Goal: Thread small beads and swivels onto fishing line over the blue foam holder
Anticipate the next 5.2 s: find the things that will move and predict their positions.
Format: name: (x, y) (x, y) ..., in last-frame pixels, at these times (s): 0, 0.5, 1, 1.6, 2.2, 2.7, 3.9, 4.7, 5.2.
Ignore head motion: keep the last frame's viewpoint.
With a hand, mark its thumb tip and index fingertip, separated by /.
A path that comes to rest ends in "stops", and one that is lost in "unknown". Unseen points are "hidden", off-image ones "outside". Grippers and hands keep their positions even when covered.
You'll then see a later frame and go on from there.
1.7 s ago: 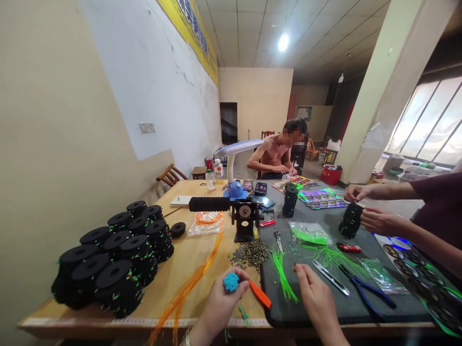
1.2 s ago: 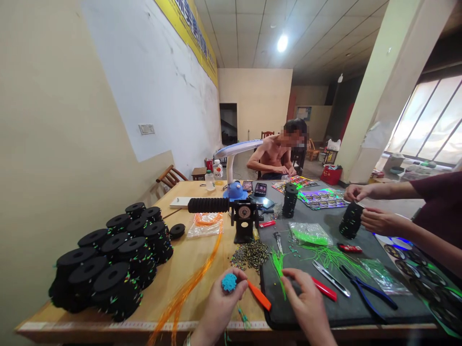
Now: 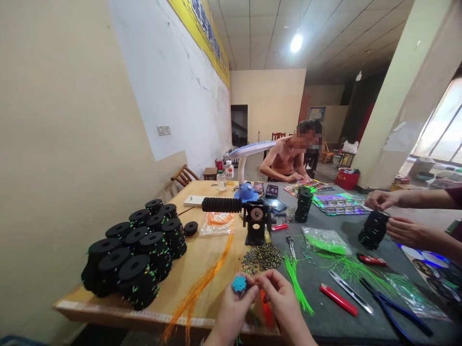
blue foam bead holder: (239, 284) (240, 281) (241, 283) (240, 279) (241, 280) (241, 281) (241, 283) (232, 274) (213, 256)
fishing line with green beads: (255, 280) (249, 282) (250, 283) (253, 283) (251, 281) (251, 281) (252, 284) (243, 287) (239, 277)
left hand: (259, 285)/(252, 288) (249, 288)/(247, 294) (251, 287)/(248, 292) (252, 280)/(250, 288) (250, 281)/(251, 290) (252, 281)/(250, 290) (255, 284)/(247, 293) (246, 270)/(242, 273) (227, 246)/(226, 254)
right hand: (258, 276)/(259, 284) (249, 279)/(252, 288) (249, 279)/(253, 289) (254, 286)/(255, 283) (253, 287)/(253, 282) (254, 287)/(253, 282) (254, 286)/(253, 281) (242, 292)/(247, 306) (248, 293)/(252, 306)

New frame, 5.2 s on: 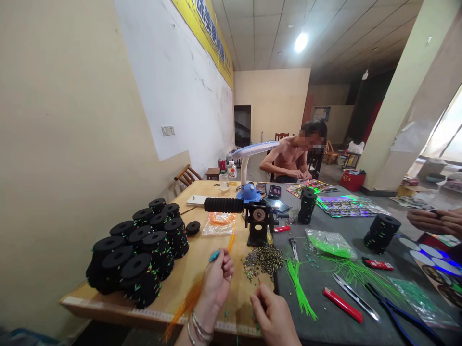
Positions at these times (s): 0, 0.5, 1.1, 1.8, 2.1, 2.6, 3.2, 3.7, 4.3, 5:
blue foam bead holder: (214, 256) (231, 274) (227, 250) (235, 258) (241, 269) (235, 264) (289, 254) (313, 261) (292, 243) (231, 278)
fishing line with green beads: (240, 278) (248, 276) (244, 266) (253, 261) (256, 272) (257, 273) hidden hidden hidden (250, 285)
left hand: (228, 246)/(227, 255) (251, 273)/(245, 276) (242, 247)/(238, 253) (252, 254)/(249, 260) (258, 267)/(254, 271) (250, 262)/(247, 266) (298, 261)/(298, 263) (310, 267)/(311, 267) (298, 248)/(301, 251) (247, 279)/(246, 284)
right hand: (249, 294)/(253, 308) (248, 277)/(248, 288) (245, 270)/(245, 280) (254, 265)/(250, 264) (257, 270)/(257, 277) (264, 275)/(266, 284) (259, 290)/(262, 295) (251, 290)/(253, 290) (256, 289)/(262, 297) (250, 285)/(252, 295)

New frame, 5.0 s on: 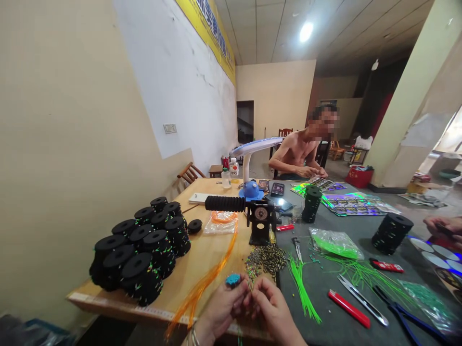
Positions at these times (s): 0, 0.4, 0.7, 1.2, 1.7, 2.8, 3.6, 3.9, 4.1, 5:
blue foam bead holder: (232, 280) (233, 279) (234, 278) (235, 278) (234, 282) (238, 289) (242, 287) (236, 283) stops
fishing line with green beads: (252, 287) (252, 286) (252, 286) (253, 285) (253, 284) (260, 285) (262, 285) (261, 286) stops
left hand: (248, 281)/(248, 286) (250, 280)/(248, 286) (251, 280)/(249, 285) (252, 281)/(250, 286) (254, 285)/(249, 287) (259, 290)/(258, 283) (262, 291)/(260, 293) (257, 287)/(253, 285) stops
right hand: (252, 287)/(254, 297) (253, 285)/(255, 295) (252, 285)/(255, 296) (252, 284)/(255, 295) (253, 281)/(256, 292) (263, 272)/(265, 282) (264, 275)/(267, 284) (262, 282)/(268, 293) (259, 290)/(266, 300) (260, 286)/(267, 295)

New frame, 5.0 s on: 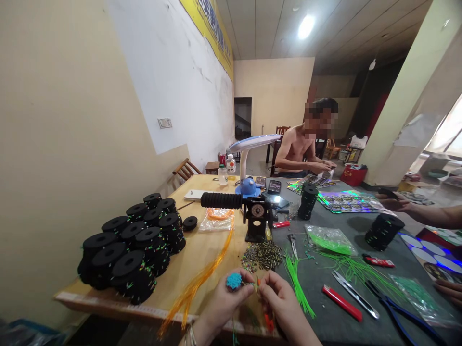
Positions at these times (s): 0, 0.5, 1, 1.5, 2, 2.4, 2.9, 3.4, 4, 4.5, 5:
blue foam bead holder: (233, 281) (235, 282) (234, 283) (223, 268) (243, 294) (229, 280) (230, 286) (232, 290) (225, 281) (237, 293) (239, 293)
fishing line with green beads: (256, 285) (256, 283) (256, 283) (250, 277) (255, 281) (251, 279) (249, 284) (252, 285) (252, 279) (254, 283) (250, 284)
left hand: (255, 287)/(251, 283) (257, 287)/(253, 284) (256, 285)/(253, 284) (242, 264)/(239, 263) (254, 288)/(258, 286) (250, 282)/(248, 274) (247, 286)/(246, 289) (249, 288)/(249, 290) (243, 278)/(241, 285) (251, 285)/(254, 286) (248, 288)/(251, 290)
right hand: (256, 282)/(263, 291) (255, 282)/(262, 292) (254, 284)/(257, 289) (257, 284)/(263, 290) (255, 276)/(259, 288) (251, 281)/(249, 276) (253, 286)/(253, 293) (255, 285)/(256, 293) (262, 277)/(262, 287) (251, 279)/(254, 292) (252, 276)/(252, 291)

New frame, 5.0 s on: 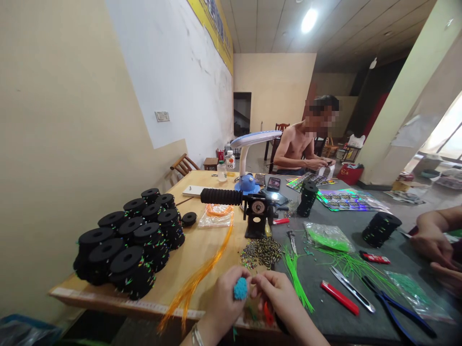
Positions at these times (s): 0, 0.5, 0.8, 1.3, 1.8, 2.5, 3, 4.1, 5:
blue foam bead holder: (240, 288) (233, 278) (230, 277) (224, 278) (224, 280) (231, 282) (234, 282) (245, 285) (237, 283)
orange needle tool: (267, 311) (267, 311) (265, 301) (268, 281) (256, 288) (255, 289) (258, 290) (257, 284) (258, 286)
left hand: (249, 283)/(252, 285) (251, 275)/(247, 283) (247, 272)/(244, 281) (241, 272)/(238, 280) (242, 271)/(239, 282) (248, 276)/(245, 283) (249, 276)/(247, 284) (244, 286)/(252, 282) (251, 275)/(248, 282)
right hand: (253, 273)/(252, 287) (253, 277)/(254, 287) (263, 284)/(267, 290) (266, 282)/(269, 293) (257, 285)/(259, 299) (256, 291)/(248, 289) (260, 294)/(250, 290) (264, 291)/(252, 284) (259, 286)/(257, 295)

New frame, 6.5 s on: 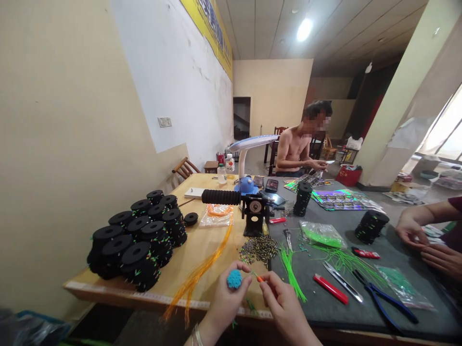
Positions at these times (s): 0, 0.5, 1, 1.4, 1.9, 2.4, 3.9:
blue foam bead holder: (234, 280) (239, 295) (236, 289) (235, 283) (237, 282) (236, 279) (238, 278)
orange needle tool: (261, 282) (260, 295) (264, 297) (263, 288) (263, 278) (263, 296) (263, 296)
blue-handled pliers: (375, 292) (375, 292) (375, 292) (375, 292) (375, 292) (367, 287) (273, 299)
fishing line with green beads: (253, 275) (252, 304) (251, 304) (250, 302) (252, 302) (251, 303) (249, 301)
left hand: (250, 276)/(248, 274) (256, 297)/(257, 292) (255, 291)/(252, 293) (254, 286)/(251, 291) (257, 283)/(252, 290) (256, 280)/(251, 288) (258, 280)/(253, 282)
right hand: (260, 282)/(258, 289) (262, 298)/(257, 303) (266, 298)/(264, 307) (265, 288)/(261, 296) (274, 281)/(267, 272) (367, 292)/(367, 283) (270, 308)/(269, 303)

